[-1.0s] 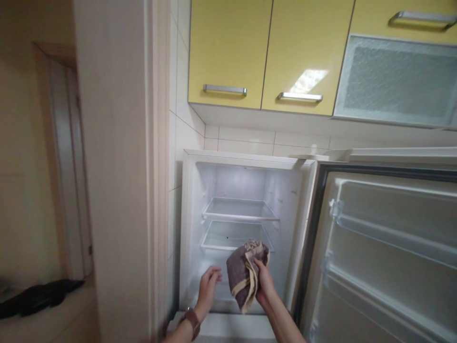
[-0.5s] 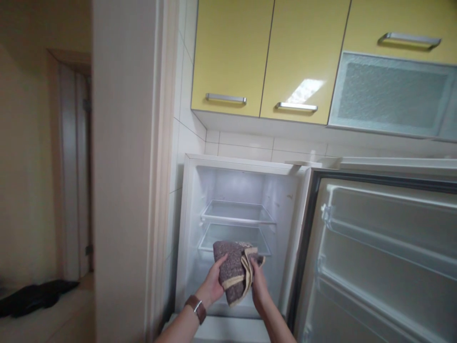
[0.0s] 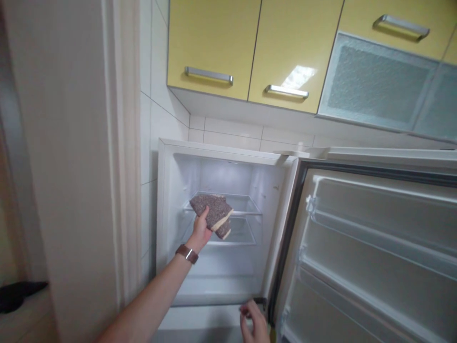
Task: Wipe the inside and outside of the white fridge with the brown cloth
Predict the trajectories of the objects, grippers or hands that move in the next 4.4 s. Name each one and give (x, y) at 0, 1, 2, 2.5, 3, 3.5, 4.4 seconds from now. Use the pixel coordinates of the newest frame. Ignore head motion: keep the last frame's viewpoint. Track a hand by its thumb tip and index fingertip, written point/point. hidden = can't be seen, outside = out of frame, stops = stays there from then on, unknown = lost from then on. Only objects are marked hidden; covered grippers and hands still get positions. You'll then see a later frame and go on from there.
brown cloth with beige trim: (213, 212) (267, 191) (228, 186) (212, 184) (201, 185) (218, 205) (222, 206)
left hand: (209, 207)/(212, 204) (265, 190)/(264, 185) unknown

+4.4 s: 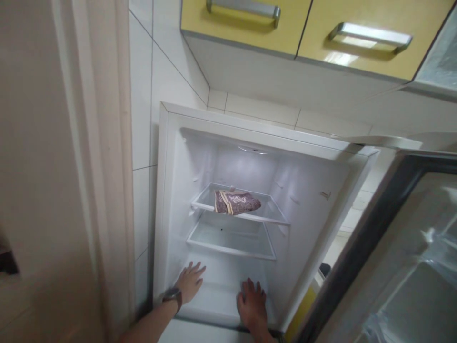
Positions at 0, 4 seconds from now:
brown cloth with beige trim: (236, 202) (245, 163)
right hand: (243, 292)/(243, 281) (231, 166)/(235, 157)

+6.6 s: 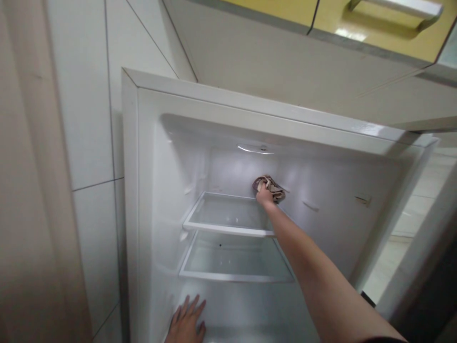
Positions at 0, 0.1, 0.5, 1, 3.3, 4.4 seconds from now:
brown cloth with beige trim: (269, 189) (270, 189) (269, 188) (269, 189) (225, 159) (252, 210)
right hand: (261, 193)/(263, 185) (261, 192)/(263, 185) (260, 192)/(263, 185) (261, 192)/(263, 185) (227, 168)/(221, 159) (254, 197)/(255, 197)

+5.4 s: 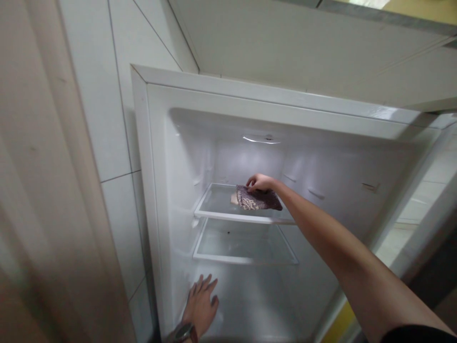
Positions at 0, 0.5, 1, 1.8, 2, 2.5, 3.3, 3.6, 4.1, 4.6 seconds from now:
right hand: (248, 193)/(247, 188) (248, 191)/(245, 188) (249, 182)/(247, 180) (241, 194)/(240, 189) (247, 191)/(242, 186) (239, 195)/(239, 192) (246, 195)/(240, 187) (246, 198)/(241, 191) (242, 199)/(241, 194) (245, 192)/(244, 191)

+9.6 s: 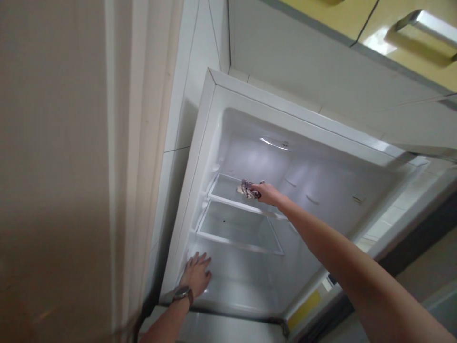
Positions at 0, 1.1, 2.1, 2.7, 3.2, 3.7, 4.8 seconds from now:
brown cloth with beige trim: (251, 191) (246, 197) (248, 195) hidden hidden (270, 198) outside
left hand: (208, 274)/(211, 260) (208, 274)/(212, 260) (207, 274)/(211, 260) (207, 274)/(210, 260) (207, 274)/(210, 260) (207, 273)/(210, 260) outside
right hand: (259, 200)/(251, 191) (247, 182)/(247, 173) (246, 204)/(240, 190) unknown

